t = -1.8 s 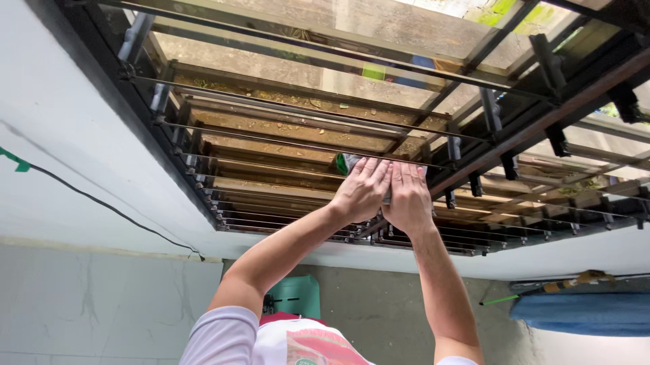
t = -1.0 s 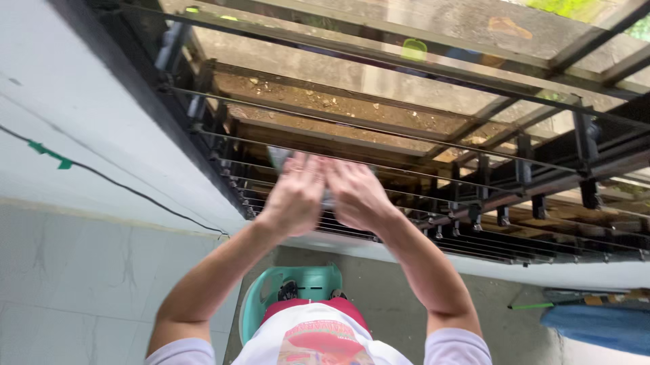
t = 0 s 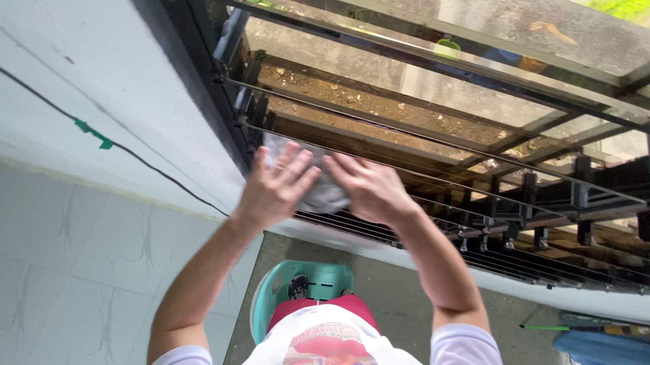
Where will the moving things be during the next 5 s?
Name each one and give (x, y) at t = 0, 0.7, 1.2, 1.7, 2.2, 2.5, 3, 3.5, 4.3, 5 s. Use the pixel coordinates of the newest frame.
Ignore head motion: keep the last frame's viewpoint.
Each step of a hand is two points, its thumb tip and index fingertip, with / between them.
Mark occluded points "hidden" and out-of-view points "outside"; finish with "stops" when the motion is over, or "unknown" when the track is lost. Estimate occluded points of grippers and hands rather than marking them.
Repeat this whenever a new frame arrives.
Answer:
gray and green cleaning cloth: (315, 174) (378, 184) (355, 179) (434, 200) (281, 168) (346, 199) (432, 219) (301, 179) (329, 188) (326, 193)
left hand: (301, 187)/(315, 167) (389, 210)/(396, 182) (342, 193)/(355, 166) (415, 213)/(427, 189) (265, 211)/(272, 184) (338, 212)/(350, 188) (421, 235)/(431, 213) (287, 193)/(293, 169) (312, 199)/(316, 178) (310, 219)/(313, 199)
right hand: (348, 188)/(329, 156) (403, 200)/(403, 177) (376, 190)/(368, 167) (447, 226)/(439, 191) (292, 206)/(283, 181) (364, 216)/(357, 198) (440, 241)/(440, 215) (315, 195)/(302, 171) (338, 205)/(327, 177) (331, 222)/(322, 204)

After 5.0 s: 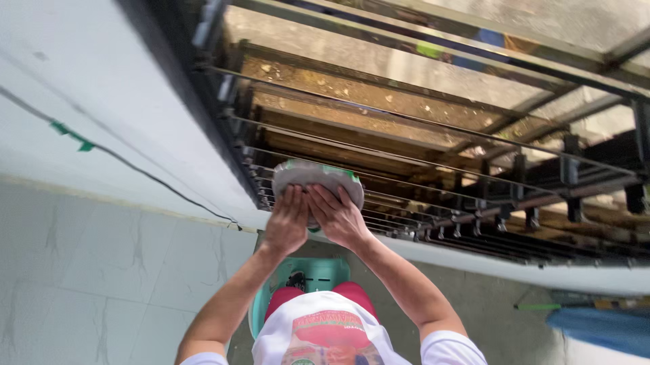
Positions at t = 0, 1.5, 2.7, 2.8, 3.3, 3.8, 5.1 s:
gray and green cleaning cloth: (317, 185) (401, 216) (521, 246) (431, 159) (358, 141) (460, 161) (648, 179)
left hand: (302, 212)/(304, 192) (382, 227)/(389, 207) (469, 247)/(500, 249) (381, 178)/(399, 176) (338, 162)/(347, 124) (426, 175)/(445, 140) (528, 207)/(546, 200)
right hand: (323, 214)/(313, 196) (405, 225)/(397, 203) (472, 228)/(486, 213) (433, 176)/(431, 158) (371, 162)/(352, 126) (451, 179)/(455, 138) (520, 179)/(557, 152)

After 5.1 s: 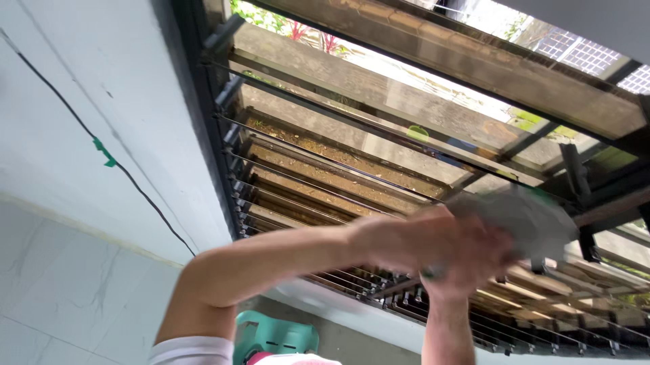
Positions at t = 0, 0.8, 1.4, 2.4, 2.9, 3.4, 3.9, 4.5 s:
gray and green cleaning cloth: (508, 225) (415, 178) (295, 139) (272, 125) (309, 139) (359, 162) (277, 123) (436, 190)
left hand: (435, 243)/(447, 238) (381, 219)/(394, 162) (256, 158)/(259, 120) (208, 126)/(207, 113) (222, 122)/(223, 120) stops
right hand: (431, 222)/(451, 201) (402, 197)/(394, 172) (276, 158)/(266, 109) (252, 149)/(231, 103) (309, 149)/(301, 128) (337, 189)/(322, 143) (238, 117)/(245, 97) (405, 193)/(396, 164)

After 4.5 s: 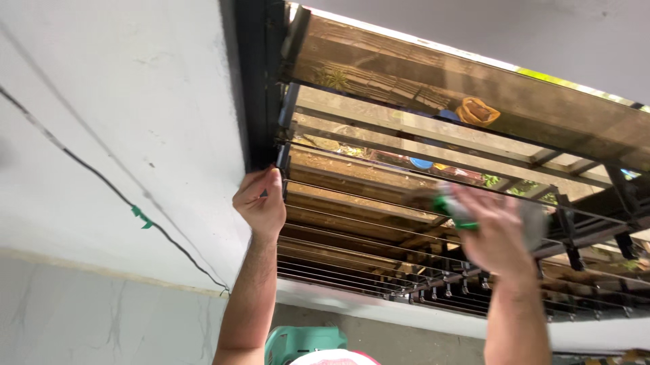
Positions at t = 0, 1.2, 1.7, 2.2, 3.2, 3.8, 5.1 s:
gray and green cleaning cloth: (493, 215) (460, 178) (505, 178) (357, 141) (350, 137) (474, 156) (597, 208)
left hand: (273, 173)/(275, 170) (263, 136)/(265, 132) (264, 134)/(270, 139) (269, 134)/(273, 138) (272, 135)/(274, 132) (273, 135)/(276, 134) (264, 142)/(267, 137)
right hand: (460, 219)/(447, 192) (412, 233)/(444, 195) (482, 165)/(450, 154) (339, 152)/(315, 126) (310, 152)/(300, 109) (466, 158)/(448, 140) (550, 245)/(576, 211)

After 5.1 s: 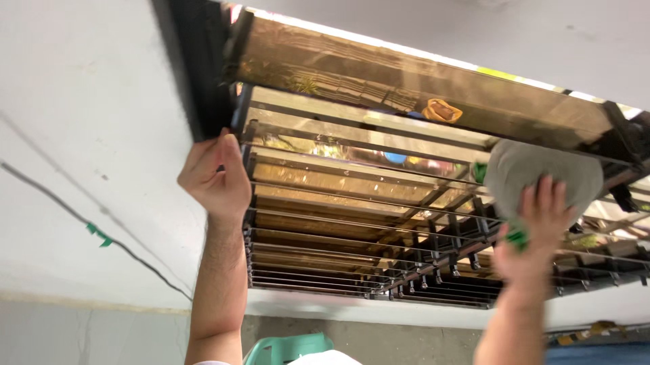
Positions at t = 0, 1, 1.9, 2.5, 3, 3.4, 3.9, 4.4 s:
gray and green cleaning cloth: (542, 185) (509, 215) (311, 172) (475, 198) (299, 167) (476, 200) (303, 168) (487, 205)
left hand: (228, 142)/(231, 137) (237, 171)/(238, 166) (233, 170)/(233, 167) (221, 167)/(231, 175) (232, 170)/(235, 165) (231, 174)/(234, 169) (232, 173)/(234, 168) (225, 171)/(233, 175)
right hand: (506, 223)/(525, 189) (465, 201)/(461, 203) (280, 180)/(266, 153) (463, 216)/(458, 192) (301, 190)/(275, 162) (474, 204)/(471, 190) (295, 186)/(275, 151) (458, 208)/(450, 189)

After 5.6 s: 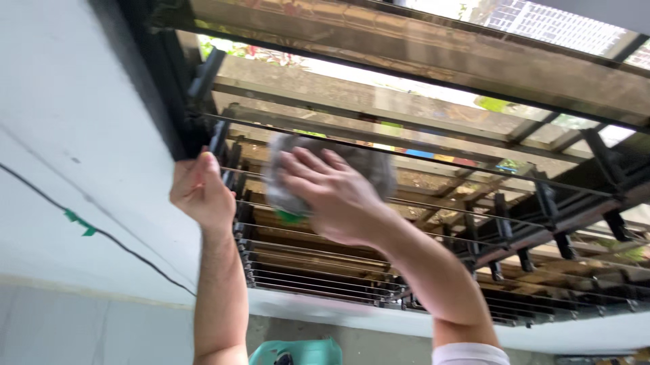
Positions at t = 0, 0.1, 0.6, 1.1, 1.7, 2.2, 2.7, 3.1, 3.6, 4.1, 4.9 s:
gray and green cleaning cloth: (329, 174) (277, 159) (526, 195) (282, 154) (509, 207) (277, 160) (517, 211) (390, 217) (363, 210) (372, 216) (358, 207)
left hand: (205, 157)/(209, 154) (212, 156)/(214, 154) (206, 157)/(213, 156) (214, 159)/(216, 153) (205, 158)/(214, 157) (212, 159)/(217, 158) (199, 157)/(210, 159) (218, 182)/(221, 183) (217, 190)/(219, 189) (222, 190)/(224, 187) (224, 191)/(224, 186)
right hand: (319, 202)/(289, 172) (269, 187)/(238, 153) (496, 192)/(485, 196) (271, 175)/(243, 137) (503, 228)/(482, 199) (275, 188)/(229, 160) (503, 240)/(494, 212) (368, 225)/(360, 204) (353, 218)/(337, 194) (351, 226)/(345, 201) (340, 205)/(341, 204)

